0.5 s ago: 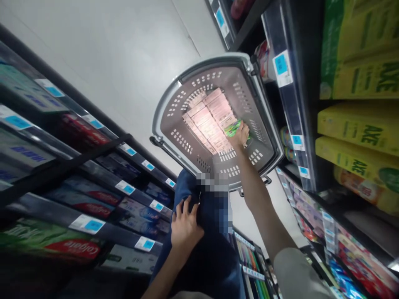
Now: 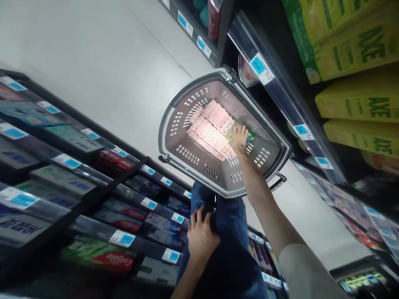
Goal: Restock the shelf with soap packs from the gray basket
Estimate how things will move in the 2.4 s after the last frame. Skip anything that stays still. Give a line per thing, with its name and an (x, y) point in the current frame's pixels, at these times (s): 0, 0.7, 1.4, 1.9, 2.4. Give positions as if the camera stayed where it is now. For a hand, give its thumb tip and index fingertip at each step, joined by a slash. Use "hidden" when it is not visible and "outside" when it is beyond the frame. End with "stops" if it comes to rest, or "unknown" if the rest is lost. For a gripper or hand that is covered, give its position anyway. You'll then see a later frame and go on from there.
green soap pack: (233, 133) outside hidden hidden hidden
left hand: (207, 230)/(211, 214) outside unknown

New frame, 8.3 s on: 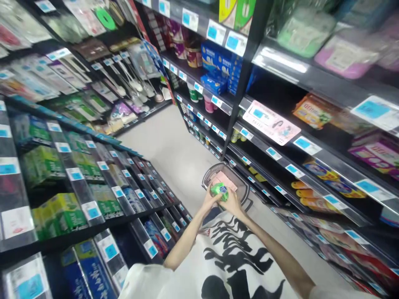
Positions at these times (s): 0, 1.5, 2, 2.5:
green soap pack: (219, 192) (216, 202) (232, 199) (233, 200)
left hand: (221, 193)/(212, 182) (210, 193)/(214, 187) (223, 201)/(224, 187) (230, 199)/(228, 185)
right hand: (220, 198)/(223, 187) (222, 216)/(224, 196) (234, 207)/(241, 191) (238, 203)/(245, 189)

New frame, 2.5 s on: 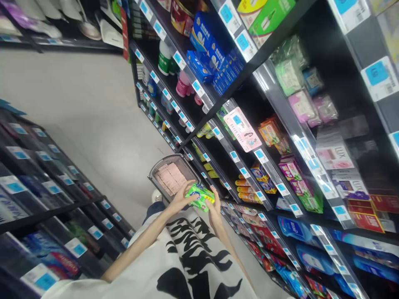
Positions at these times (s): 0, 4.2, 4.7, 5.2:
green soap pack: hidden hidden (242, 160) (218, 176)
left hand: (198, 196)/(196, 181) (173, 211)/(173, 209) (177, 196)/(176, 195) (217, 185)/(214, 167)

